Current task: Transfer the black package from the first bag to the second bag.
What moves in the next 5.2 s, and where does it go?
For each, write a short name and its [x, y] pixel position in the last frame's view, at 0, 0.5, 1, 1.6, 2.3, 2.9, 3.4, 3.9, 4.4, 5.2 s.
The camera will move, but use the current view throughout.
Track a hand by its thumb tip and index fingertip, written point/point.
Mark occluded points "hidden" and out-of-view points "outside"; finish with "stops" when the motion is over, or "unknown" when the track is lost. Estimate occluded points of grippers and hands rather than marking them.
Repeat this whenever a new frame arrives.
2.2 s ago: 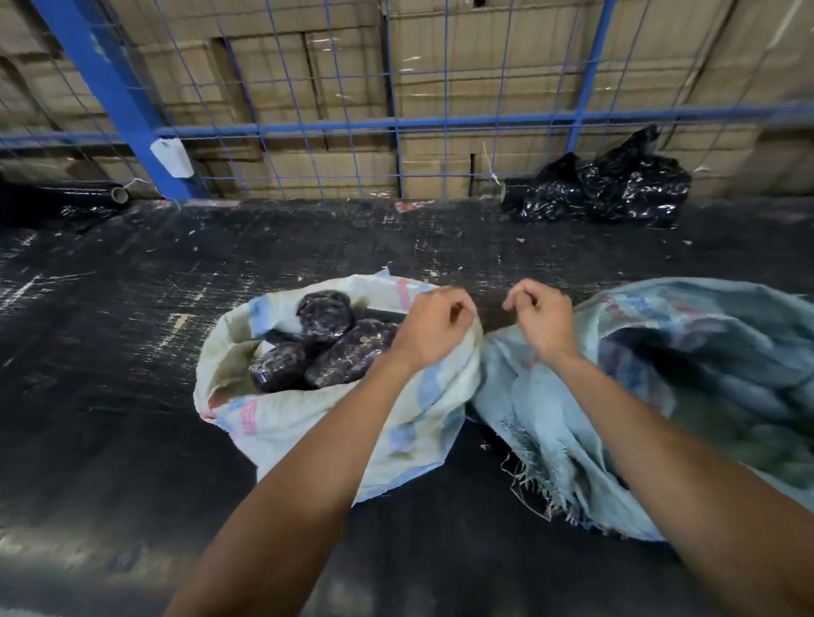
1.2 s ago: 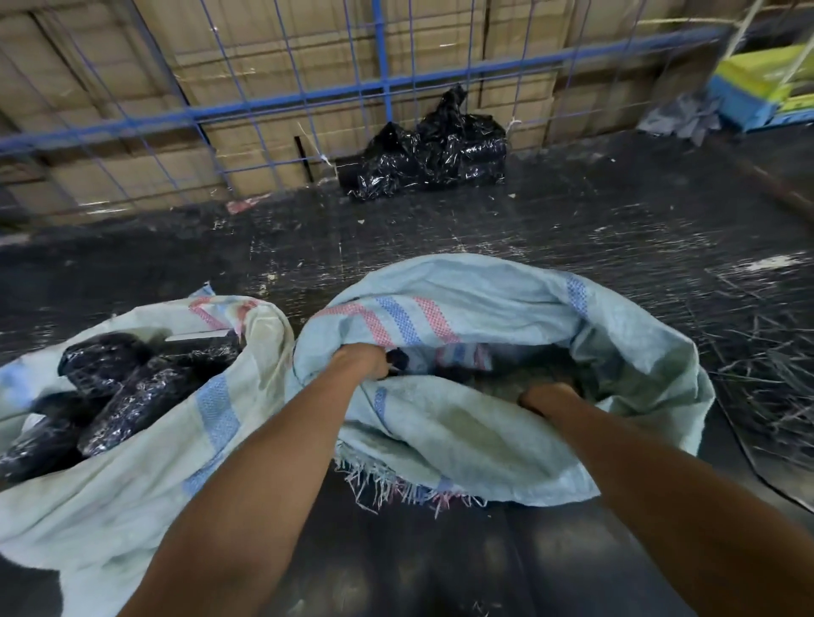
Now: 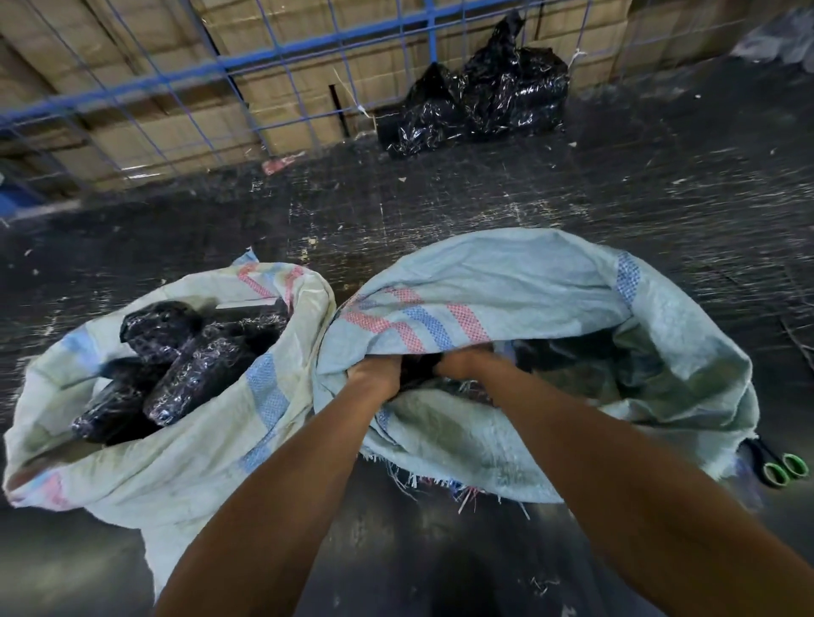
white striped woven sack: [172, 439] [172, 439] [172, 439] [172, 439] [172, 439] [172, 439] [172, 439] [175, 465] [84, 497] [169, 513]
blue-green woven sack: [534, 363] [540, 363] [569, 373] [581, 351] [551, 273] stops
black wrapped package with white label: [417, 369] [450, 315] [507, 331] [543, 275] [401, 261] [82, 368] [147, 374] [115, 397] stops
black wrapped package with white label: hidden [516, 311] [611, 340] [648, 261] [603, 288] outside outside outside outside outside
left hand: [397, 374]/[393, 344] [449, 319]/[443, 304] [505, 332]/[490, 299] [540, 249]/[535, 239] [358, 238]/[360, 223] outside/[7, 385] [61, 374]/[80, 380] [19, 380]/outside outside [38, 390]/[27, 391]
right hand: [432, 364]/[441, 351] [529, 265]/[526, 272] [610, 300]/[605, 300] [623, 264]/[629, 244] [588, 266]/[562, 268] [184, 291]/[140, 255] [194, 357]/[151, 294] [99, 387]/[111, 357] [108, 392]/[129, 365] [265, 352]/[291, 361]

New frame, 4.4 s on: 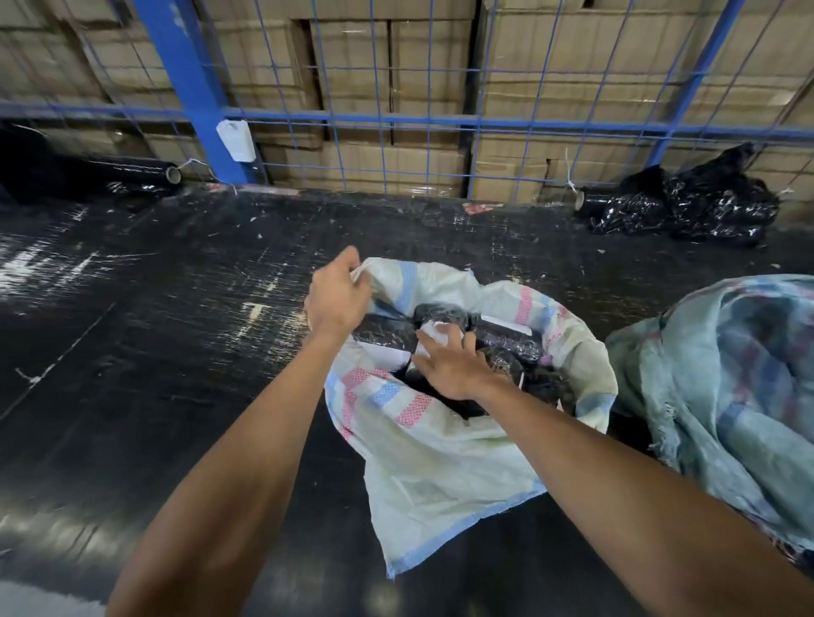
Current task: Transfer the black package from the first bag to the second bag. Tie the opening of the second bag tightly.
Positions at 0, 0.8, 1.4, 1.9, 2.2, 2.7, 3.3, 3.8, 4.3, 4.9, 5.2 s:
white striped woven sack: [445, 439] [469, 478] [540, 452] [534, 450] [531, 441] [539, 380] [565, 366] [560, 378] [650, 435] [578, 351] [568, 367]
black wrapped package with white label: [438, 336] [556, 419] [556, 419] [556, 419] [556, 419] [556, 419] hidden hidden hidden hidden hidden
left hand: [360, 272]/[353, 278] [416, 335]/[397, 332] [544, 304]/[552, 321] [493, 309]/[471, 314] [512, 325]/[500, 322] [539, 140]/[524, 170] [598, 159]/[554, 145] [556, 154]/[510, 144] [465, 190]/[489, 197] [503, 153]/[506, 161] [516, 91]/[505, 101]
right hand: [418, 355]/[419, 337] [572, 364]/[570, 379] [580, 275]/[550, 293] [558, 350]/[542, 327] [587, 275]/[560, 294] [629, 171]/[618, 150] [611, 138]/[603, 127] [619, 399]/[606, 388] [657, 159]/[616, 190] [645, 33]/[660, 5] [604, 93]/[599, 89]

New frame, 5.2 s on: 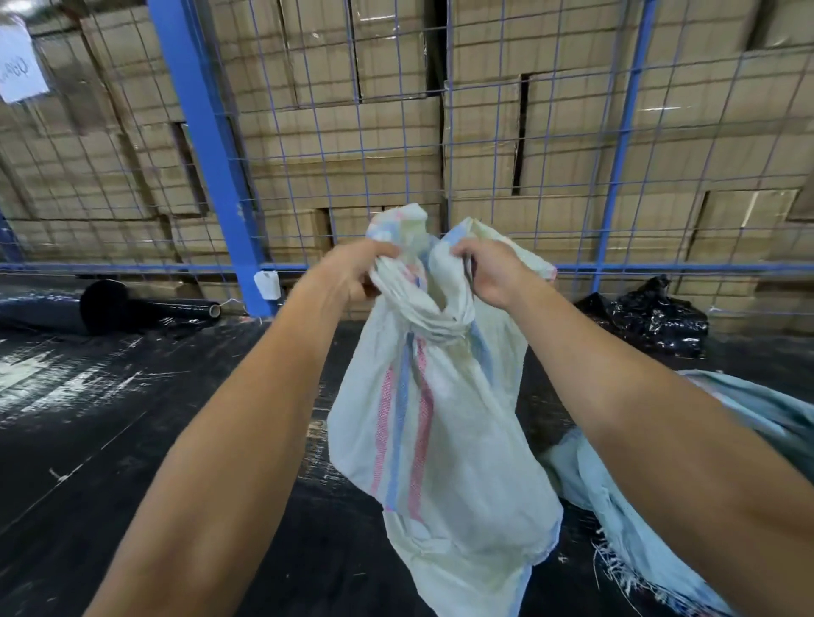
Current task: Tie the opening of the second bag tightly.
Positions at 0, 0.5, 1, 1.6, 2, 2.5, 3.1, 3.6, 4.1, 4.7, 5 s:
white striped woven sack: [445, 413] [439, 354] [442, 358] [483, 364] [475, 347] [458, 355] [459, 357] [454, 350] [450, 355] [458, 355] [468, 375]
left hand: [404, 258]/[401, 262] [464, 110]/[469, 120] [444, 104]/[435, 95] [459, 267]/[467, 286] [487, 134]/[507, 112] [468, 207]/[463, 215] [467, 217]/[459, 181] [466, 207]/[458, 186] [505, 152]/[495, 123] [458, 265]/[456, 263] [484, 250]/[481, 254]
right hand: [452, 257]/[449, 255] [467, 74]/[457, 84] [467, 167]/[453, 120] [567, 166]/[520, 172] [562, 167]/[533, 177] [521, 181]/[522, 179] [478, 169]/[473, 155] [506, 100]/[490, 83] [416, 245]/[423, 227] [470, 136]/[454, 174] [442, 313]/[442, 301]

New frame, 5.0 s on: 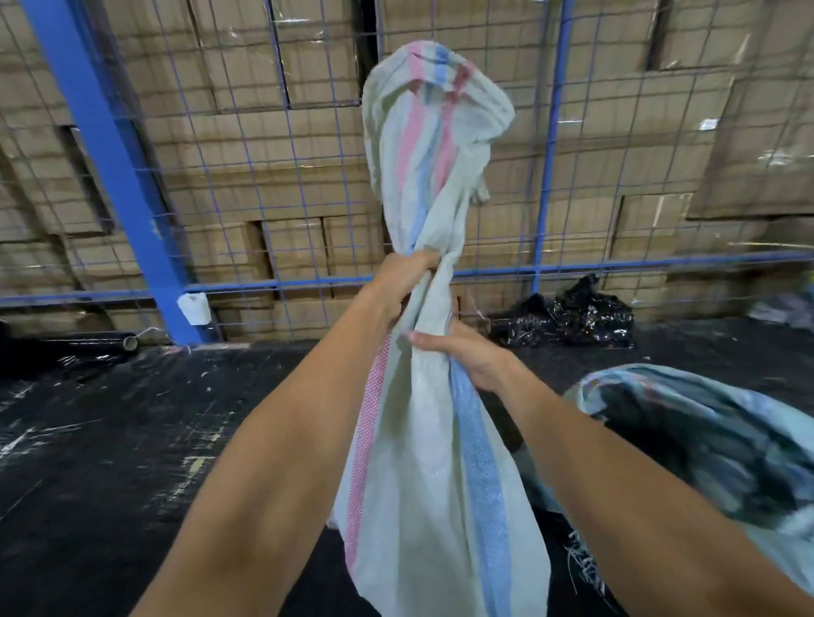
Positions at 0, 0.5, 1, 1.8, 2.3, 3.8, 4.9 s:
white striped woven sack: [439, 401] [435, 436] [374, 436] [489, 460] [586, 480] [621, 498] [542, 492]
thin dark tie strip: hidden hidden hidden hidden outside outside [637, 373]
left hand: [444, 266]/[441, 270] [440, 371]/[440, 352] [401, 349]/[407, 345] [561, 378]/[560, 365] [646, 423]/[649, 418] [675, 448]/[667, 447] [572, 380]/[585, 388]
right hand: [406, 338]/[403, 323] [396, 290]/[408, 300] [363, 294]/[363, 292] [525, 304]/[528, 314] [647, 374]/[637, 375] outside [599, 407]/[609, 430]

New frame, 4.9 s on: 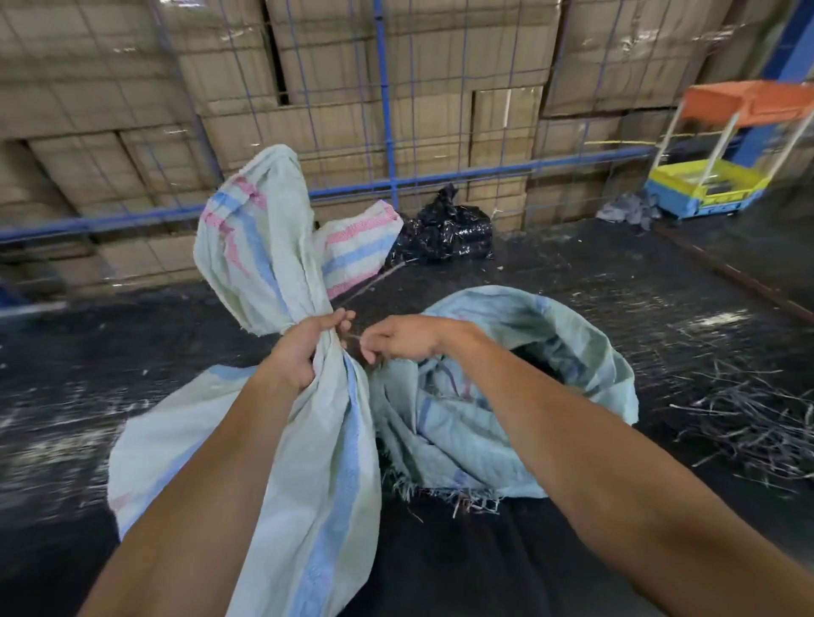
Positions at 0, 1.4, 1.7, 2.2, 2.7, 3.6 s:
white striped woven sack: [299, 439] [245, 448] [243, 464] [274, 451] [265, 456] [244, 462]
thin dark tie strip: [357, 305] [304, 328] [305, 333] [210, 305] [245, 301] [228, 273]
left hand: [344, 313]/[354, 320] [327, 319]/[316, 333] [333, 308]/[328, 332] [305, 283]/[323, 311] [275, 279]/[294, 302] [296, 283]/[314, 315]
right hand: [362, 340]/[373, 363] [344, 320]/[343, 328] [304, 277]/[309, 278] [317, 288]/[322, 289] [314, 335]/[325, 334] [255, 222]/[254, 235]

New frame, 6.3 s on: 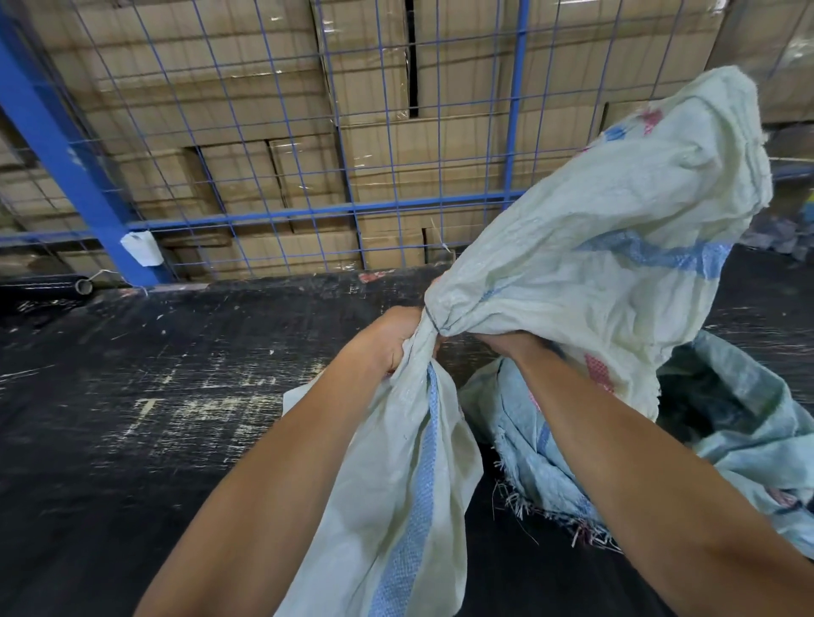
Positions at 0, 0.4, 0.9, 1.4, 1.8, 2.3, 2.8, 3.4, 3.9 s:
white striped woven sack: [401, 458] [391, 448] [403, 451] [413, 442] [415, 445] [413, 453] [412, 481] [411, 492] [410, 505]
thin dark tie strip: [431, 319] [416, 334] [447, 304] [455, 279] [474, 294] [482, 301] [479, 321] [493, 340] [492, 368]
left hand: [431, 318]/[442, 324] [372, 282]/[378, 298] [424, 270]/[421, 299] [457, 234]/[445, 259] [451, 310]/[465, 300] [486, 316]/[487, 309] [474, 328]/[473, 322] [492, 351]/[493, 349] [488, 366]/[489, 360]
right hand: [468, 324]/[473, 315] [419, 349]/[409, 356] [458, 280]/[438, 282] [447, 271]/[443, 267] [467, 270]/[468, 269] [478, 286]/[478, 280] [484, 319]/[486, 317] [500, 339]/[501, 342] [498, 360]/[499, 361]

